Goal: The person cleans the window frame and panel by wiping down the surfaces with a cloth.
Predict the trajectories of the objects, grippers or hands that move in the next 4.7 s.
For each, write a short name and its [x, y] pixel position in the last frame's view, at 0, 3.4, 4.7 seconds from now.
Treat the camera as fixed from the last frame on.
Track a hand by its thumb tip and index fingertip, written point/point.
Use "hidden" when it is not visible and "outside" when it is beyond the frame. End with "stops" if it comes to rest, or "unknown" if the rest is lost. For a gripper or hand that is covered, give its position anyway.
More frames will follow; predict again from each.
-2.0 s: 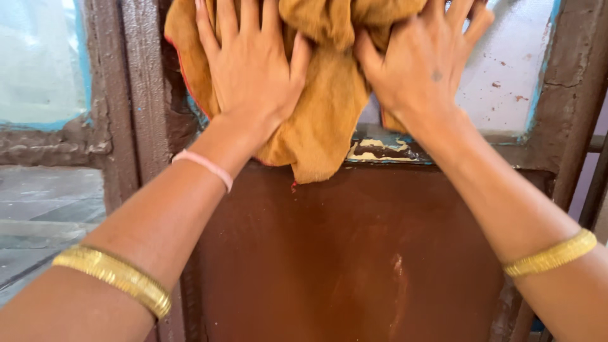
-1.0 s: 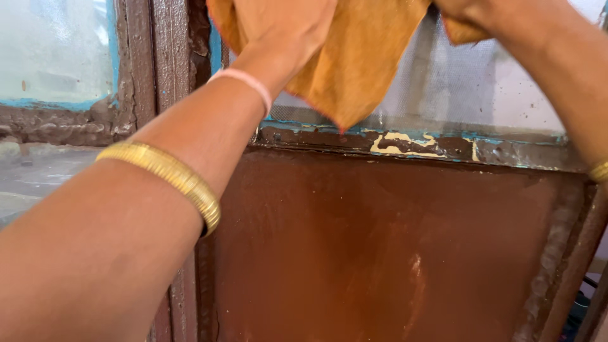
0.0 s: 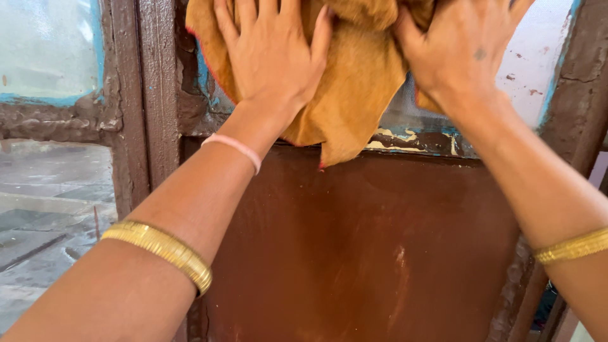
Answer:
mustard-orange cleaning cloth: [347, 52] [326, 30] [425, 72]
left hand: [325, 15]/outside outside unknown
right hand: [409, 19]/[432, 16] outside [472, 80]/[505, 63]

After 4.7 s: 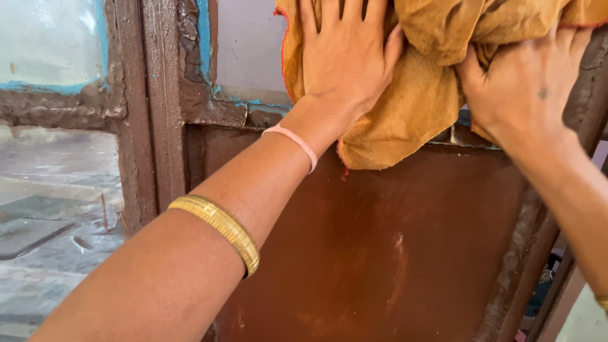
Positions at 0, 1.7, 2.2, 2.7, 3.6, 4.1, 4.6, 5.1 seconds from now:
mustard-orange cleaning cloth: [427, 57] hidden [394, 30] [350, 54] [298, 57] [366, 47] [441, 46] [406, 135]

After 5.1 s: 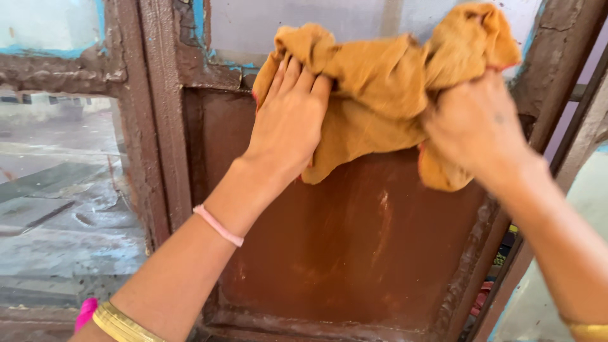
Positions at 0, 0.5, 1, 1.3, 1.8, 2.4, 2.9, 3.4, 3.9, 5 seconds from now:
mustard-orange cleaning cloth: [389, 95] [344, 160] [348, 220] [350, 230] [311, 221] [355, 158] [285, 216] [323, 231] [365, 198] [323, 213]
left hand: [308, 125]/[320, 82] [310, 171]/[301, 150] [303, 240]/[295, 215] [324, 256]/[295, 219] [293, 237]/[272, 218] [332, 156]/[302, 123] [272, 223]/[247, 187] [288, 249]/[273, 231] [325, 197]/[304, 177] [289, 234]/[260, 216]
right hand: [428, 99]/[436, 99] [359, 172]/[380, 134] [368, 231]/[379, 183] [371, 229]/[388, 182] [319, 237]/[335, 201] [387, 166]/[400, 142] [294, 233]/[311, 201] [345, 238]/[353, 197] [391, 212]/[421, 170] [340, 222]/[366, 167]

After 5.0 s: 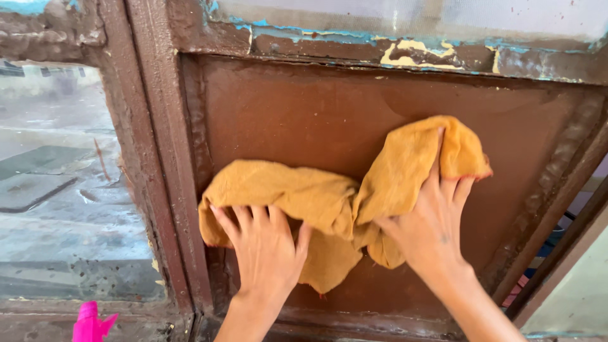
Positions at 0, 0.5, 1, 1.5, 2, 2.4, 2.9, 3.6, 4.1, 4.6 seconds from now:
mustard-orange cleaning cloth: [347, 204] [396, 155] [322, 192] [295, 244] [399, 202] [397, 233] [345, 282] [366, 184] [362, 175] [347, 256]
left hand: [307, 227]/[272, 206] [358, 152]/[322, 113] [275, 197]/[257, 183] [279, 250]/[248, 217] [355, 205]/[330, 188] [351, 237]/[334, 215] [304, 286]/[293, 260] [328, 188]/[292, 162] [329, 164]/[303, 133] [326, 265]/[294, 237]
right hand: [366, 214]/[401, 150] [415, 179]/[467, 123] [337, 214]/[375, 164] [322, 256]/[328, 208] [422, 211]/[452, 157] [421, 246]/[448, 205] [365, 293]/[385, 251] [383, 189]/[427, 133] [395, 183]/[435, 137] [362, 266]/[376, 217]

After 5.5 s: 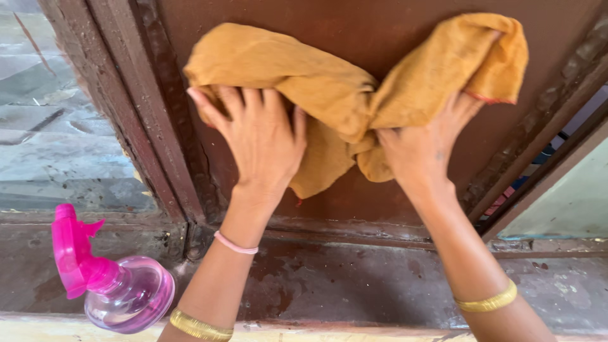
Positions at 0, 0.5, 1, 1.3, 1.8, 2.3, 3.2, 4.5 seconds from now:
mustard-orange cleaning cloth: [353, 105] [299, 119] [444, 62] [415, 80] [274, 44] [309, 157] [375, 83] [385, 119]
left hand: [303, 103]/[270, 78] [292, 128]/[259, 93] [405, 69]/[370, 53] [369, 75]/[342, 66] [230, 58]/[194, 13] [289, 165]/[254, 128] [308, 77]/[278, 47] [350, 116]/[334, 105]
right hand: [374, 119]/[437, 61] [318, 125]/[339, 65] [468, 80]/[525, 15] [439, 107]/[499, 60] [305, 61]/outside [331, 172]/[340, 114] [403, 78]/[460, 28] [411, 130]/[470, 80]

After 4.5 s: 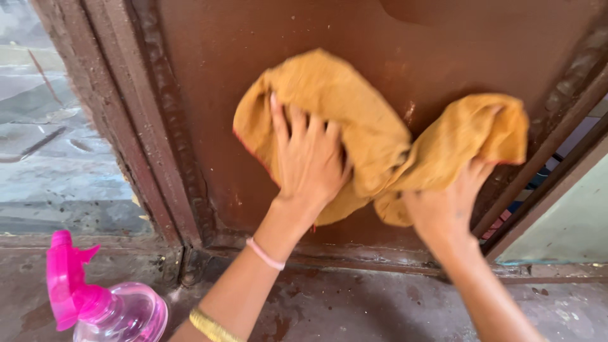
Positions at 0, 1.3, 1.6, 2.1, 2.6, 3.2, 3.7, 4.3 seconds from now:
mustard-orange cleaning cloth: [380, 147] [369, 94] [419, 107] [330, 211] [292, 157] [288, 95] [330, 124] [369, 191]
left hand: [346, 144]/[330, 134] [331, 91]/[299, 81] [385, 96]/[360, 60] [303, 212]/[288, 181] [255, 170]/[229, 148] [265, 85]/[230, 37] [296, 139]/[267, 112] [321, 190]/[322, 170]
right hand: [405, 158]/[459, 112] [397, 88]/[456, 24] [439, 116]/[481, 81] [358, 216]/[386, 176] [314, 156]/[344, 100] [311, 92]/[355, 29] [348, 125]/[389, 56] [398, 186]/[432, 134]

